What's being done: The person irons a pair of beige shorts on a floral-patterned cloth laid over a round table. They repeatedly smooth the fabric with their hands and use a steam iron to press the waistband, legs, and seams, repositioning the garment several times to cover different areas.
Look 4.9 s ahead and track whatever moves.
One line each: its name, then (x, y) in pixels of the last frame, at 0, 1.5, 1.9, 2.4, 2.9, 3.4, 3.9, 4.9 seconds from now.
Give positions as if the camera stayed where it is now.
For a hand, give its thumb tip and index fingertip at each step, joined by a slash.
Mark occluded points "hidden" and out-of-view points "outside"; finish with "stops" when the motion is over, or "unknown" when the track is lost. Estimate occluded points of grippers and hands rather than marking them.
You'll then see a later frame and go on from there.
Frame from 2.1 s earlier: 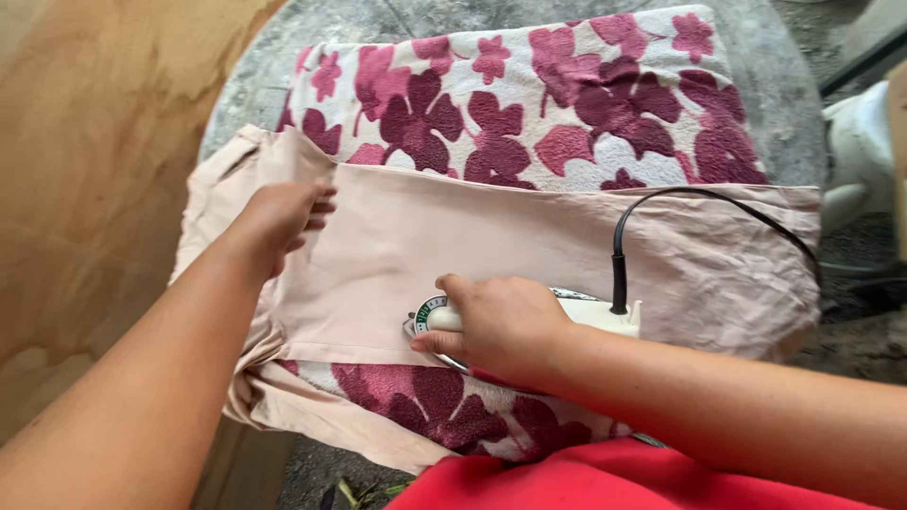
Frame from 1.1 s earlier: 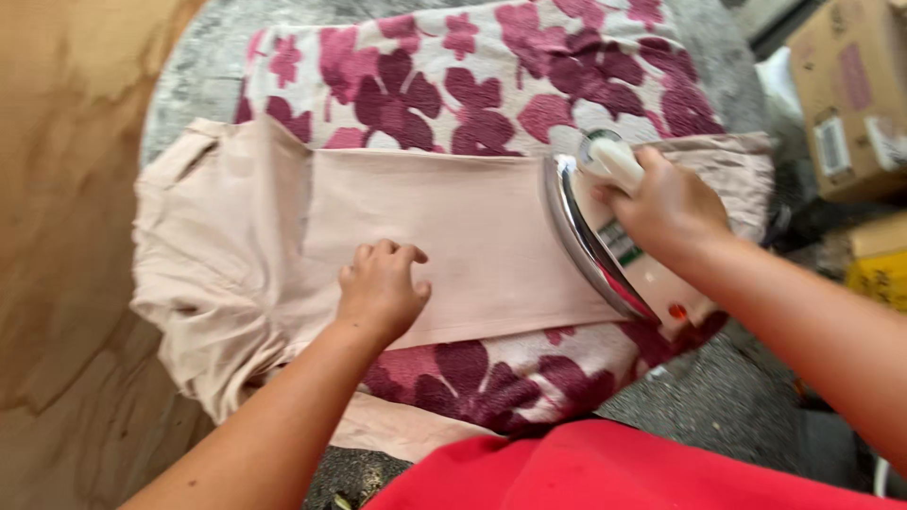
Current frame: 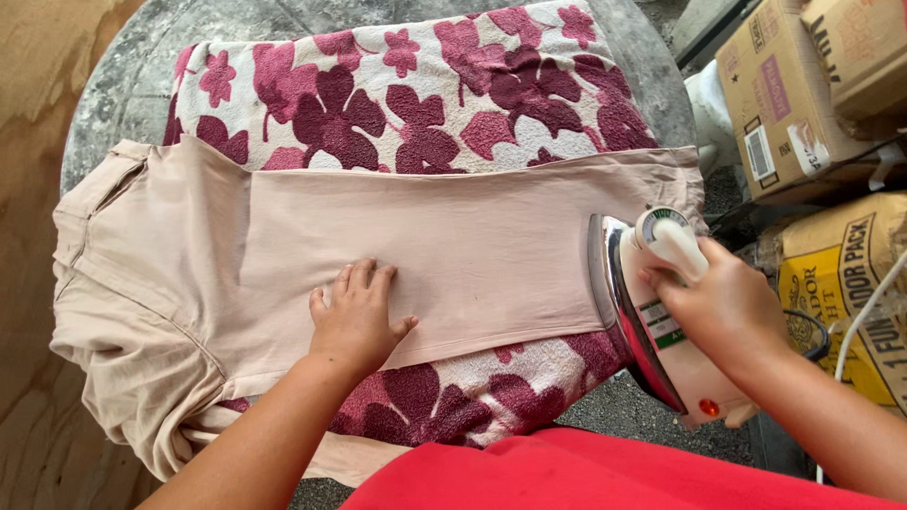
white electric iron: (666, 319) (444, 209) (646, 212) (445, 213) (645, 197) (578, 75) (556, 62) (568, 78)
beige shorts: (333, 255) (333, 255) (333, 255) (333, 255) (333, 255) (367, 260) (311, 273) (280, 311)
left hand: (416, 322)/(390, 265) (319, 326)/(315, 296) (312, 324)/(304, 303) (307, 320)/(300, 299) (314, 327)/(296, 295) (312, 320)/(313, 341) (33, 387)/(96, 348) (341, 382)/(346, 350)
right hand: (644, 276)/(677, 256) (403, 188)/(412, 154) (617, 200)/(613, 153) (392, 210)/(395, 177) (622, 179)/(625, 137) (502, 72)/(526, 37) (367, 122)/(384, 102) (585, 135)/(615, 73)

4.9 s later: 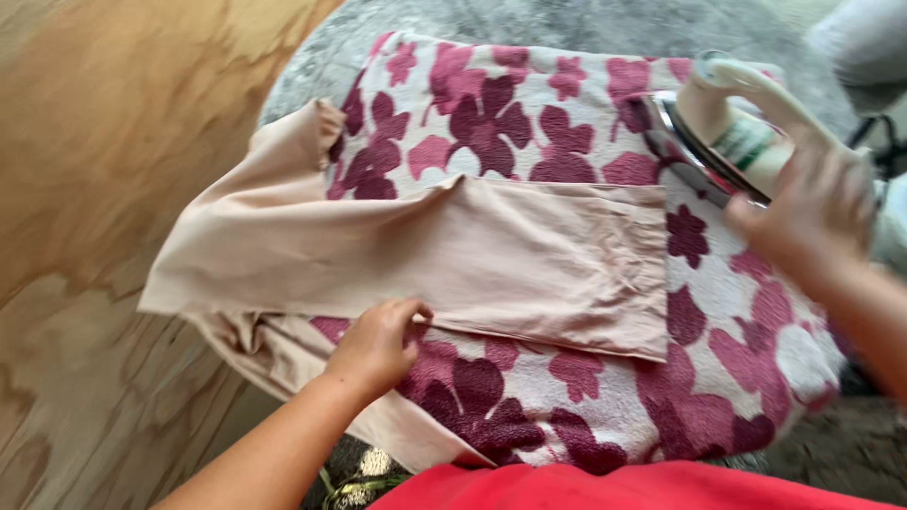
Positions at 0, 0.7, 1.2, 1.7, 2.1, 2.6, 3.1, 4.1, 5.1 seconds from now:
white electric iron: (744, 142) (652, 321) (512, 292) (591, 325) (464, 279) (563, 265) (593, 304) (670, 357) (693, 314)
left hand: (410, 340)/(424, 315) (394, 306)/(367, 285) (360, 288)/(359, 298) (360, 282)/(362, 281) (358, 290)/(362, 292) (370, 288)/(371, 289) (444, 316)/(406, 249) (453, 344)/(425, 276) (450, 352)/(422, 276)
right hand: (740, 206)/(804, 152) (615, 312)/(641, 247) (465, 284)/(489, 243) (553, 313)/(579, 265) (417, 256)/(453, 216) (538, 217)/(579, 196) (565, 255)/(604, 230) (650, 297)/(705, 292) (680, 254)/(732, 246)

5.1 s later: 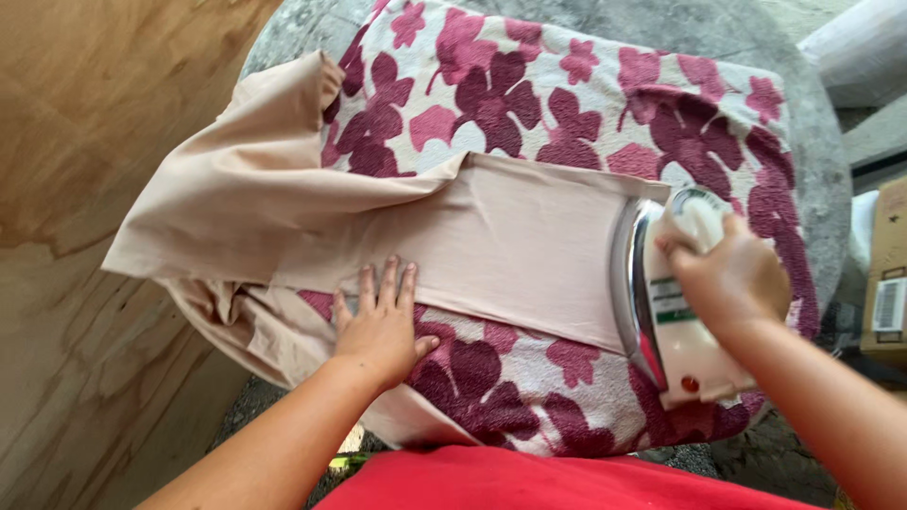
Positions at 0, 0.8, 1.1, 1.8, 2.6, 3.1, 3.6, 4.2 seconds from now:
white electric iron: (680, 300) (730, 359) (656, 322) (745, 357) (644, 97) (797, 63) (781, 79) (781, 79)
beige shorts: (361, 234) (364, 231) (353, 234) (343, 239) (352, 256) (347, 240) (355, 217) (299, 219)
left hand: (439, 340)/(409, 261) (336, 276)/(299, 284) (319, 269)/(281, 263) (309, 282)/(280, 277) (233, 145)/(220, 141) (332, 107)/(274, 50) (164, 2)/(168, 33) outside
right hand: (665, 243)/(710, 237) (689, 332)/(735, 277) (620, 321)/(614, 246) (699, 347)/(713, 275) (671, 87)/(706, 40) (767, 135)/(849, 122) (565, 225)/(575, 201) (345, 369)/(364, 332)

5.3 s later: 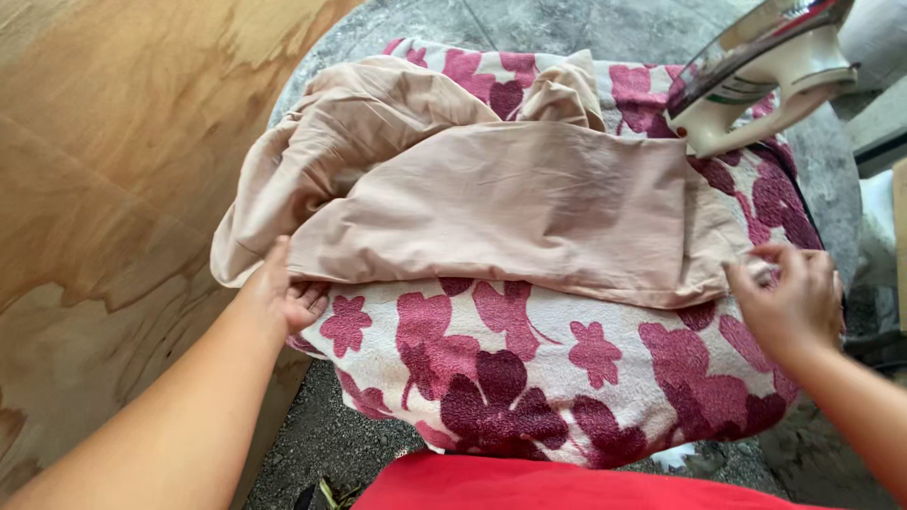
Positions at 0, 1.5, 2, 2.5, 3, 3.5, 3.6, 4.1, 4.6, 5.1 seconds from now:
white electric iron: (758, 78) (758, 78) (782, 88) (656, 342) (460, 327) (617, 341) (565, 312) (776, 380) (726, 266) (744, 268)
beige shorts: (453, 198) (497, 223) (489, 234) (432, 246) (420, 227) (446, 228) stops
left hand: (284, 239)/(319, 255) (436, 165)/(424, 125) (511, 313)/(505, 314) (328, 344)/(318, 367) (317, 337)/(311, 345) (450, 322)/(429, 255) (451, 332)/(429, 265) (441, 343)/(422, 259) (441, 346)/(421, 258) (441, 343)/(425, 252)
right hand: (726, 277)/(752, 267) (768, 305)/(812, 278) (783, 84)/(795, 81) (618, 328)/(643, 277) (418, 308)/(444, 265) (571, 302)/(611, 275) (517, 278)/(557, 245) (737, 317)/(797, 313) (699, 205)/(757, 199) (718, 208)/(774, 204)

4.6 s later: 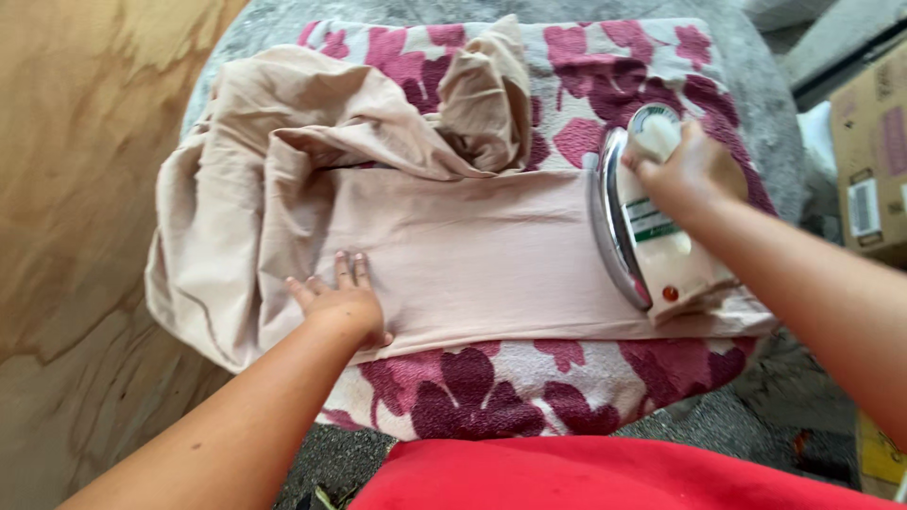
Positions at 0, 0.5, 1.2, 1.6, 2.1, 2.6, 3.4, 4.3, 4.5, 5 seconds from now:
white electric iron: (655, 220) (665, 220) (725, 315) (711, 198) (721, 202) (731, 353) (682, 282) (578, 238) (657, 271) (576, 213)
left hand: (392, 340)/(356, 251) (391, 337)/(359, 245) (442, 289)/(425, 200) (438, 290)/(422, 200) (443, 290)/(426, 197) (440, 129)/(414, 95) (364, 275)/(346, 243) (323, 294)/(316, 291) (365, 278)/(338, 231) (368, 271)/(328, 211)
right hand: (626, 159)/(678, 146) (643, 159)/(694, 149) (724, 248)/(768, 239) (699, 134)/(743, 133) (711, 135)/(763, 128) (726, 294)/(764, 264) (645, 248)/(684, 212) (527, 208)/(564, 165) (617, 230)/(656, 199) (529, 160)/(573, 141)

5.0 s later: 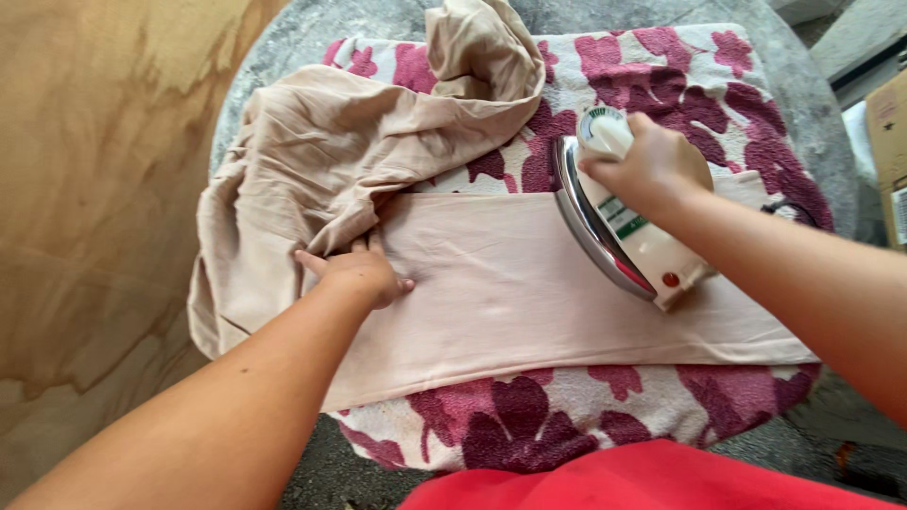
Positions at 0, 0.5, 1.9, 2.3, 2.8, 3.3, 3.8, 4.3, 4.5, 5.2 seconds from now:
white electric iron: (624, 215) (773, 389) (772, 188) (786, 307) (675, 309) (665, 308) (483, 263) (532, 314) (429, 245) (647, 242)
beige shorts: (418, 234) (418, 234) (418, 234) (418, 234) (418, 234) (418, 234) (396, 235) (394, 243) (373, 273) (379, 245)
left hand: (413, 283)/(370, 223) (412, 282)/(373, 217) (457, 339)/(399, 252) (446, 345)/(385, 273) (417, 354)/(363, 301) (353, 317)/(322, 275) (361, 274)/(313, 233) (266, 171)/(259, 179) (292, 188)/(273, 190) (310, 327)/(279, 313)
right hand: (581, 165)/(625, 143) (741, 335)/(794, 307) (734, 134)/(771, 108) (781, 331)/(756, 265) (644, 309)/(644, 234) (630, 300)/(645, 231) (432, 239)/(459, 194) (493, 291)/(524, 233) (373, 225)/(403, 182) (603, 204)/(640, 178)

